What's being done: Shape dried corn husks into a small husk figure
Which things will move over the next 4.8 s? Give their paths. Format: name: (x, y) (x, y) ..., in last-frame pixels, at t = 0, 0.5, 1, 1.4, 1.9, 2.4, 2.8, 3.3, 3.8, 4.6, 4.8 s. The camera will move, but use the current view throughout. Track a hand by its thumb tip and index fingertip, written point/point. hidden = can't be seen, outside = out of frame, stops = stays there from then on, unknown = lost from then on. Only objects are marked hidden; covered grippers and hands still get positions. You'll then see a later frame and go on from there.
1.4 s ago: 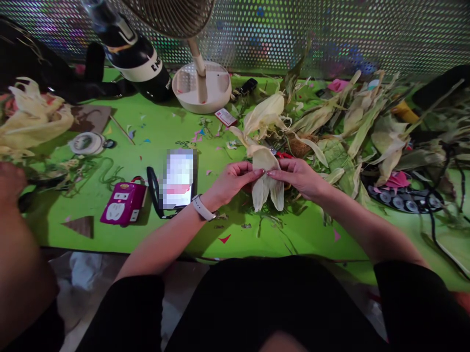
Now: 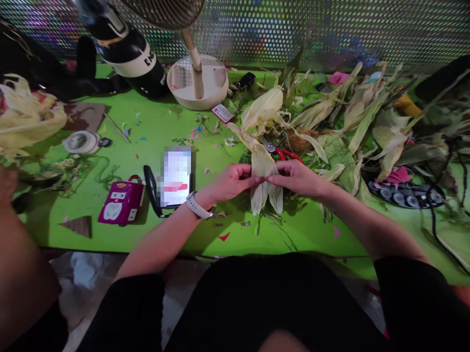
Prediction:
wide pale corn husk: (264, 179) (265, 176) (257, 166) (258, 153) (126, 136) (249, 159) (258, 166) (252, 169) (253, 174) (272, 154) (270, 155)
narrow corn husk strip: hidden hidden (273, 179) (278, 167) (323, 143) (282, 155) hidden hidden hidden hidden hidden
left hand: (268, 182)/(265, 182) (266, 182)/(261, 187) (263, 177)/(259, 178) (252, 162)/(250, 167) (147, 107)/(138, 102) (247, 155)/(251, 152) (260, 161)/(259, 160) (258, 163)/(251, 177) (259, 162)/(254, 176) (217, 183)/(217, 178) (226, 168)/(222, 167)
right hand: (266, 182)/(269, 184) (270, 183)/(279, 185) (273, 172)/(283, 176) (279, 149)/(280, 150) (302, 130)/(301, 132) (282, 147)/(282, 145) (257, 175)/(265, 178) (250, 193)/(264, 181) (259, 179)/(266, 173) (273, 158)/(282, 158) (271, 161)/(279, 162)

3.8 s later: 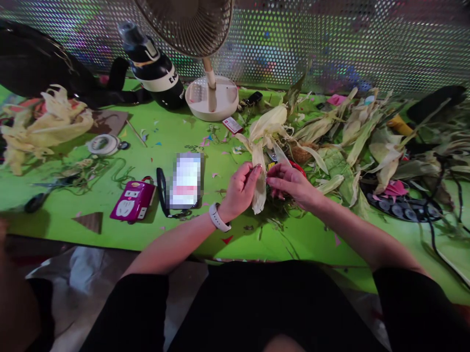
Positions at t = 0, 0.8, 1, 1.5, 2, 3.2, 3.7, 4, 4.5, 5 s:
wide pale corn husk: (259, 178) (277, 161) (276, 162) (267, 200) stops
left hand: (265, 168)/(260, 181) (224, 187)/(225, 182) (234, 173)/(231, 172) (270, 167)/(270, 163) (273, 173)/(278, 160) (271, 172)/(276, 157) (272, 168)/(270, 162) (275, 171)/(273, 164) (275, 171)/(271, 167) (276, 170)/(272, 168)
right hand: (264, 183)/(270, 179) (278, 165)/(285, 166) (276, 168)/(283, 169) (279, 161)/(275, 159) (280, 156)/(283, 159) (282, 161)/(282, 158) (282, 162)/(279, 163) (281, 165)/(280, 169) (280, 164)/(279, 169) (277, 166)/(273, 164)

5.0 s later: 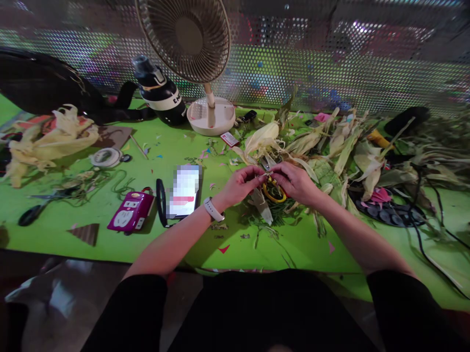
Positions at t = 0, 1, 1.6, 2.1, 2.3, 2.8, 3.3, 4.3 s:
narrow corn husk strip: (268, 175) (280, 179) (265, 174) (269, 176) (270, 176) (278, 175) (272, 178) (339, 140)
left hand: (270, 179)/(266, 178) (266, 176)/(262, 177) (267, 177)/(265, 178) (268, 179)/(267, 181) (269, 181)/(267, 183) (270, 178)/(270, 177) (270, 184)/(270, 186) (255, 174)/(254, 174)
right hand: (271, 176)/(267, 174) (282, 171)/(273, 166) (274, 176)/(267, 173) (276, 176)/(274, 177) (275, 179)/(275, 180) (286, 172)/(279, 173) (277, 183)/(274, 181) (342, 139)/(339, 140)

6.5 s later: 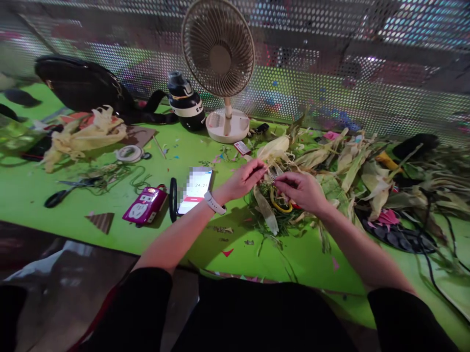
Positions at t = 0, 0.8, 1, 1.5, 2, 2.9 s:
narrow corn husk strip: (270, 177) (271, 177) (271, 180) (271, 175) (271, 176) (281, 187)
left hand: (268, 172)/(268, 173) (274, 180)/(272, 181) (273, 183)/(272, 182) (270, 178)/(267, 181) (272, 179)/(269, 181) (246, 182)/(246, 176)
right hand: (274, 182)/(271, 184) (268, 173)/(280, 184) (270, 173)/(277, 186) (272, 167)/(278, 182) (272, 170)/(280, 182) (277, 169)/(283, 184)

